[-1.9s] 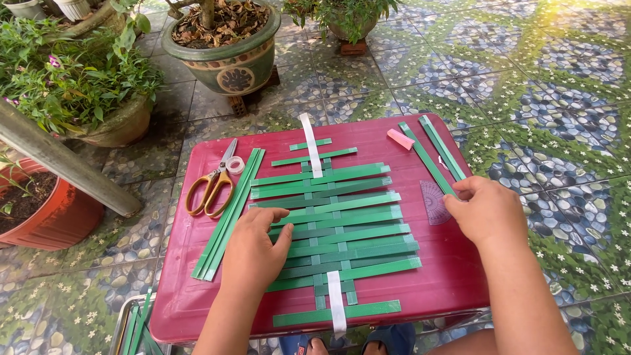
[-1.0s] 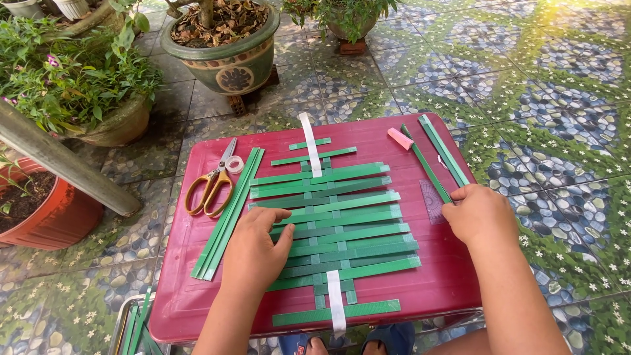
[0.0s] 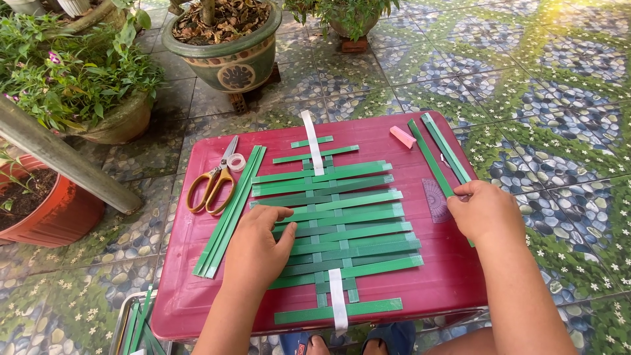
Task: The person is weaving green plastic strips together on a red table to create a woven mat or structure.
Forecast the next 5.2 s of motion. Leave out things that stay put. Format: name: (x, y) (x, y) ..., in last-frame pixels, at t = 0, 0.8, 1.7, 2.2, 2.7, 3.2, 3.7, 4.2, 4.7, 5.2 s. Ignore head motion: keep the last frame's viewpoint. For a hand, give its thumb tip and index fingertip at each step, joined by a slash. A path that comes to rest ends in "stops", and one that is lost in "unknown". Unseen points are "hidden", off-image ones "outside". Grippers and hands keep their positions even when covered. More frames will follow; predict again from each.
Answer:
dark green plastic strip: (438, 175) (438, 176) (440, 166) (424, 165) (417, 165) (421, 169) (416, 168) (422, 165) (424, 166) (419, 179)
left hand: (293, 225)/(290, 214) (293, 225)/(290, 214) (292, 226)/(290, 214) (304, 227)/(302, 213) (371, 147)/(372, 138) (368, 143)/(368, 136) (369, 140)/(374, 136) (352, 192)/(356, 179) (270, 251)/(265, 234) (228, 243)/(214, 231)
right hand: (453, 198)/(456, 195) (450, 200)/(455, 195) (454, 193)/(450, 192) (442, 182)/(427, 190) (428, 184)/(429, 189) (431, 187)/(434, 192) (427, 193)/(428, 198) (431, 189)/(431, 195) (432, 185)/(435, 191) (432, 198)/(435, 188)

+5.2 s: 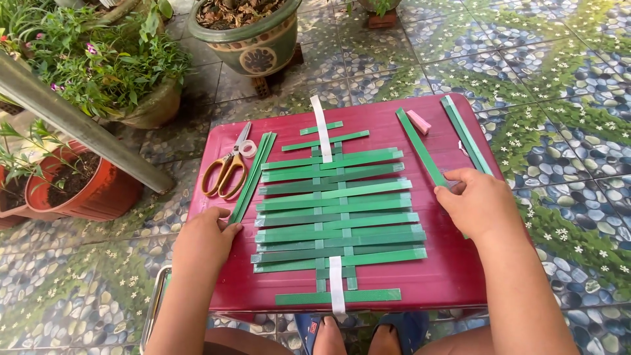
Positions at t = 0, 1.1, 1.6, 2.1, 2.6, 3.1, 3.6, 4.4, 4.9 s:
dark green plastic strip: (431, 168) (410, 170) stops
light green plastic strip: (246, 193) (384, 194) (393, 186) (399, 205) (414, 186) (412, 187) (351, 189) (431, 163) (418, 174)
green plastic strip: (249, 194) (378, 139) (363, 139) (356, 156) (232, 185) (245, 195) stops
left hand: (238, 225)/(227, 214) (336, 219)/(337, 212) (318, 215)/(316, 212) (314, 223)/(320, 223) (218, 223)/(224, 221) (224, 222)/(223, 213) (270, 187)/(275, 185) (392, 251)/(399, 226) (393, 250)/(405, 228)
right hand: (442, 188)/(448, 177) (405, 180)/(398, 174) (424, 180)/(452, 129) (464, 181)/(430, 180) (482, 158)/(457, 169) (492, 157)/(459, 170) (425, 195)/(409, 186) (446, 231)/(432, 232) (438, 235)/(429, 234)

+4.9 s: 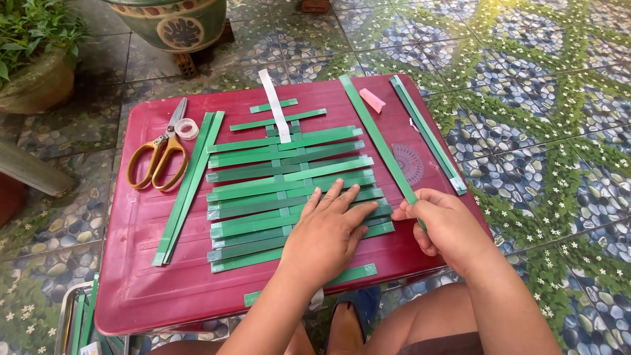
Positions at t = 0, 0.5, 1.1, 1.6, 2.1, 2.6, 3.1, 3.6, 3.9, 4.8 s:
light green plastic strip: (383, 150) (387, 150) (400, 138) (405, 195) (401, 199) (390, 152) (389, 151) (391, 139) (403, 158) (390, 146)
left hand: (366, 228)/(374, 205) (365, 230)/(373, 208) (366, 232)/(366, 218) stops
right hand: (409, 207)/(398, 208) (412, 207)/(403, 208) (421, 199)/(409, 201) (426, 244)/(423, 234) (423, 249)/(420, 239) (414, 200)/(402, 199) (410, 194)/(402, 188) (412, 194)/(406, 188) (427, 211)/(417, 211) (404, 207)/(393, 204)

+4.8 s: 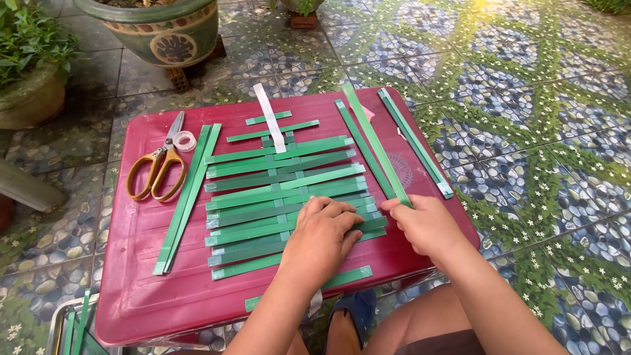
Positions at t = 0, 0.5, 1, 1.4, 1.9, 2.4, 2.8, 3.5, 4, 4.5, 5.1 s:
light green plastic strip: (380, 153) (386, 154) (384, 157) (368, 156) (368, 160) (366, 158) (384, 149) (376, 156) (383, 147) (394, 140) (395, 262)
right hand: (395, 210)/(385, 208) (379, 204)/(381, 206) (375, 204)/(379, 203) (380, 203)/(383, 210) (377, 206)/(388, 207) (373, 204)/(389, 205) (390, 196)/(396, 205) (385, 200)/(386, 199) (384, 203)/(383, 197) (388, 199)/(387, 195) (401, 294)/(384, 297)

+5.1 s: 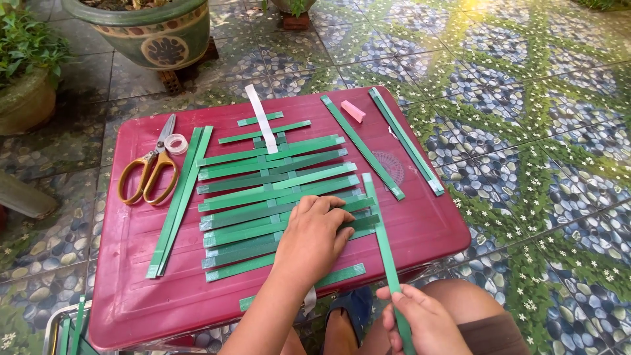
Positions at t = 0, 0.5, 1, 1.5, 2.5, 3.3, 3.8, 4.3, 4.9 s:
light green plastic strip: (387, 259) (377, 259) (371, 266) (367, 270) (362, 260) (359, 254) stops
left hand: (352, 230)/(349, 221) (351, 231)/(349, 221) (352, 232)/(349, 220) (351, 231)/(357, 217) (364, 241)/(361, 211) (361, 240)/(362, 203) (359, 241)/(361, 203) (361, 240)/(362, 202) (360, 240)/(367, 213)
right hand: (394, 292)/(377, 294) (385, 294)/(369, 303) (375, 308)/(361, 310) (363, 307)/(351, 308) (372, 270)/(381, 298) (379, 181)/(364, 184) (372, 180)/(359, 185) (361, 193)/(362, 188) (363, 186)/(363, 192)

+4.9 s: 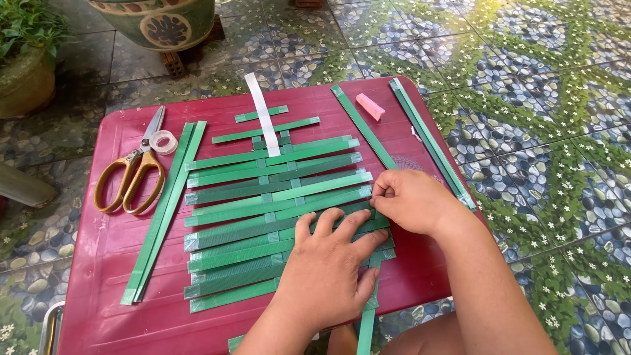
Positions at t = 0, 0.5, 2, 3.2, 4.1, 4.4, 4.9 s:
right hand: (379, 200)/(379, 206) (375, 197)/(377, 207) (389, 191)/(377, 190) (387, 189)/(374, 188) (386, 185)/(373, 181) (378, 188)/(371, 185) (380, 190)/(372, 187)

